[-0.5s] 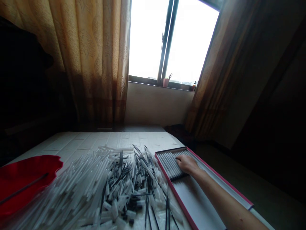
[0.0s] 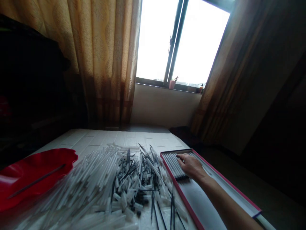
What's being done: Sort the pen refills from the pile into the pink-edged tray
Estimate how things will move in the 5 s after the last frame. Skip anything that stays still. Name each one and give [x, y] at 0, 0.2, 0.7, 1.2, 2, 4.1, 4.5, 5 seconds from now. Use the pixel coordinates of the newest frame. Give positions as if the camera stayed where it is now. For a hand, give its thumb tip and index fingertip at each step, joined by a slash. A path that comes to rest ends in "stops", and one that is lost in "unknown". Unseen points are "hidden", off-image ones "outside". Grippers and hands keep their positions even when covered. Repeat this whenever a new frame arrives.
translucent white pen barrel: hidden hidden hidden hidden [132, 209] [132, 217] [131, 220] [130, 218]
thin black pen refill: hidden hidden hidden hidden [153, 204] [166, 196] [162, 200] hidden
right hand: [178, 158]/[176, 156] [163, 167]/[159, 165] [158, 180]/[155, 183] [158, 181]/[155, 183] [158, 215]/[161, 221] [172, 188]/[165, 196] [169, 189]/[162, 199] [148, 217]/[141, 203]

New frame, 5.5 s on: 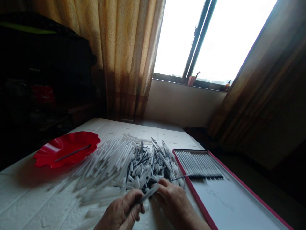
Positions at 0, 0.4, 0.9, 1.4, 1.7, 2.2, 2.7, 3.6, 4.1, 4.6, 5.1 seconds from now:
translucent white pen barrel: [145, 197] [147, 204] [145, 198] [144, 198] [144, 197] [145, 199] [147, 205] [141, 196] [140, 199] [146, 202] [146, 201]
small black pen end plug: hidden [157, 190] [159, 184] [157, 186] [157, 187] hidden hidden outside outside [174, 214] [166, 196]
left hand: [137, 207]/[144, 208] [138, 213]/[148, 213] [135, 208]/[146, 204] [136, 206]/[147, 200] [136, 204]/[146, 205] [136, 207]/[150, 203] [139, 211]/[155, 204] [134, 201]/[145, 194] [134, 205]/[146, 196] [137, 209]/[152, 202] [137, 209]/[151, 201]
right hand: [155, 193]/[153, 197] [160, 193]/[154, 191] [159, 181]/[155, 184] [157, 187]/[153, 185] [159, 187]/[153, 187] [160, 190]/[157, 196] [157, 192]/[177, 205] [166, 176]/[165, 180] [187, 226]/[180, 229] [181, 211]/[179, 215] [168, 203]/[164, 201]

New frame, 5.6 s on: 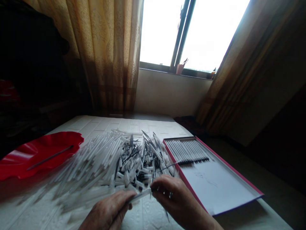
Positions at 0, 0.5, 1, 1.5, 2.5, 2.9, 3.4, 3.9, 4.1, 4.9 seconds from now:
translucent white pen barrel: [136, 197] [136, 198] [138, 202] [138, 202] [136, 202] [137, 202] [136, 201] [137, 202] [138, 205] [137, 202]
left hand: [125, 207]/[140, 197] [125, 208]/[141, 198] [126, 209]/[142, 201] [126, 210]/[142, 199] [126, 211]/[143, 201] [127, 212]/[143, 201] [127, 208]/[143, 198] [126, 211]/[143, 202] [127, 213]/[143, 203] [127, 211]/[145, 203]
right hand: [156, 193]/[151, 193] [154, 195]/[149, 196] [153, 190]/[157, 204] [151, 190]/[149, 194] [150, 192]/[147, 194] [152, 193]/[155, 204] [153, 192]/[152, 197] [154, 192]/[157, 203] [152, 192]/[161, 209] [153, 196]/[157, 203]

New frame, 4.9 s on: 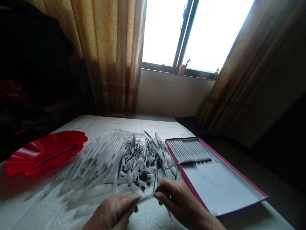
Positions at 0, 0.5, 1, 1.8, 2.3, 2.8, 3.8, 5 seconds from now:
translucent white pen barrel: [140, 200] [138, 188] [132, 204] [131, 200] [119, 192] [120, 192] [130, 200] [131, 202]
translucent pen cap: hidden hidden hidden hidden hidden [150, 176] [152, 179] [151, 193]
left hand: [130, 209]/[148, 201] [130, 190]/[131, 187] [130, 197]/[135, 198] [135, 200]/[136, 212] [124, 190]/[129, 193] [124, 194]/[131, 191] [134, 201]/[137, 211] [134, 204]/[139, 203]
right hand: [156, 194]/[160, 202] [160, 190]/[161, 195] outside/[140, 228] [154, 194]/[153, 200] [156, 188]/[151, 191] [160, 179]/[153, 171] [158, 183]/[156, 183] [155, 195]/[149, 195]

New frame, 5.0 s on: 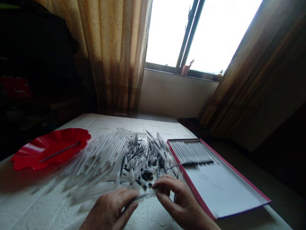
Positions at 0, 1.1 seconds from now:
translucent white pen barrel: [134, 200] [137, 208]
translucent pen cap: [153, 192] [149, 205]
left hand: [136, 202]/[141, 201] [136, 213]/[141, 215]
right hand: [157, 194]/[152, 194] [149, 208]/[157, 215]

